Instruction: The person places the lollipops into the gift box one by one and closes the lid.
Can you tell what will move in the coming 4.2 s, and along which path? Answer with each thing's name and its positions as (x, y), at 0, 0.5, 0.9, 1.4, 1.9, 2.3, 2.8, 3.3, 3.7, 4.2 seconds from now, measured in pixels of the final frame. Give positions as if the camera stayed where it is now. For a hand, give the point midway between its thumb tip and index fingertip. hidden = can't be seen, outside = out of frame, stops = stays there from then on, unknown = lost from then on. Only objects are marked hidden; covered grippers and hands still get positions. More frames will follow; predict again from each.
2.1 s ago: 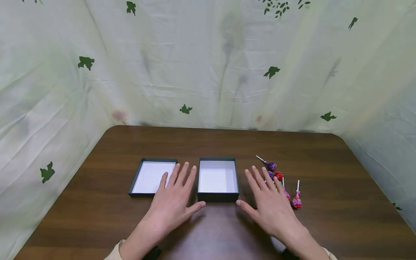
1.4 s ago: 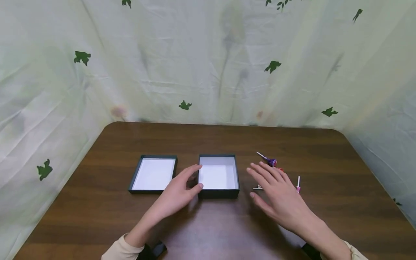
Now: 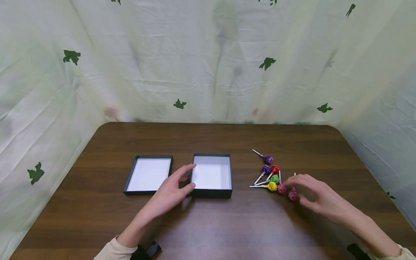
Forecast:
pink lollipop: (293, 194) (293, 193) (292, 193) (290, 190) (279, 189) (269, 186) (252, 181) (237, 172) (225, 167) (212, 165)
right hand: (286, 191) (286, 194) (285, 195) (283, 191) (272, 192) (262, 189) (246, 183) (231, 175) (219, 169) (205, 168)

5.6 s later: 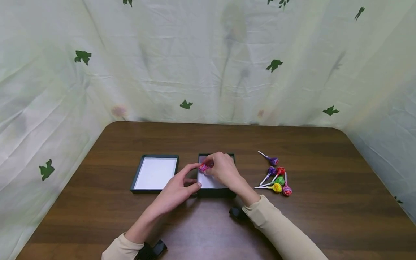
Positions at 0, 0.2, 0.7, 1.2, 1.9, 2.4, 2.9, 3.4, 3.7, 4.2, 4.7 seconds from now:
right hand: (197, 168) (197, 167) (198, 167) (199, 167) (214, 180) (245, 189) (274, 192) (281, 190) stops

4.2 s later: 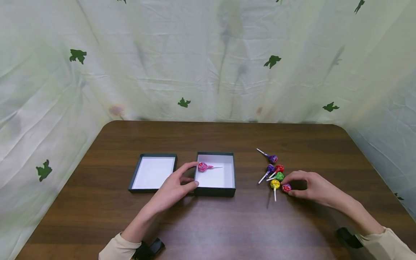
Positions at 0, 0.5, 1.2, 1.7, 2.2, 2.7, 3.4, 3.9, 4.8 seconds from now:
pink lollipop: (287, 188) (287, 186) (277, 177) (261, 170) (246, 163) (228, 162) (208, 166) (202, 171) (202, 172)
right hand: (279, 189) (279, 187) (269, 180) (254, 173) (239, 165) (220, 164) (199, 168) (194, 173) (195, 172)

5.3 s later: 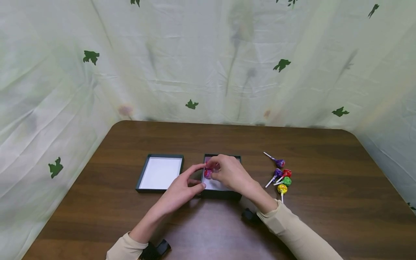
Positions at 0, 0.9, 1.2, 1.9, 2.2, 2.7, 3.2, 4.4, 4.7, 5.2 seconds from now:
yellow lollipop: (282, 190) hidden hidden hidden (283, 190) (283, 192) (284, 192) (275, 183) (267, 180) (255, 173)
right hand: (202, 172) (229, 173) (246, 173) (271, 184) (273, 188) (275, 189) (276, 192) (267, 185) (260, 182) (248, 175)

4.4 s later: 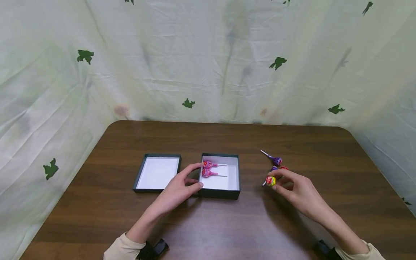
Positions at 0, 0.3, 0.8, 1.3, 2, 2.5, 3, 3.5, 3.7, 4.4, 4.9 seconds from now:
yellow lollipop: (272, 181) (263, 178) (251, 171) (238, 167) (215, 170) (208, 176) (206, 178) (206, 180) stops
right hand: (264, 183) (257, 180) (245, 174) (231, 168) (209, 171) (204, 176) (201, 179) (200, 180) (200, 180) (207, 169) (216, 174)

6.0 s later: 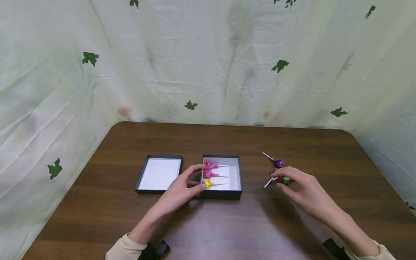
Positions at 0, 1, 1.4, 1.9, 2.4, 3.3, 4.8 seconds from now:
green lollipop: (287, 180) (287, 179) (286, 180) (285, 179) (288, 180) (286, 179) (244, 167)
right hand: (268, 183) (278, 180) (281, 175) (276, 176) (279, 180) (278, 179) (237, 169)

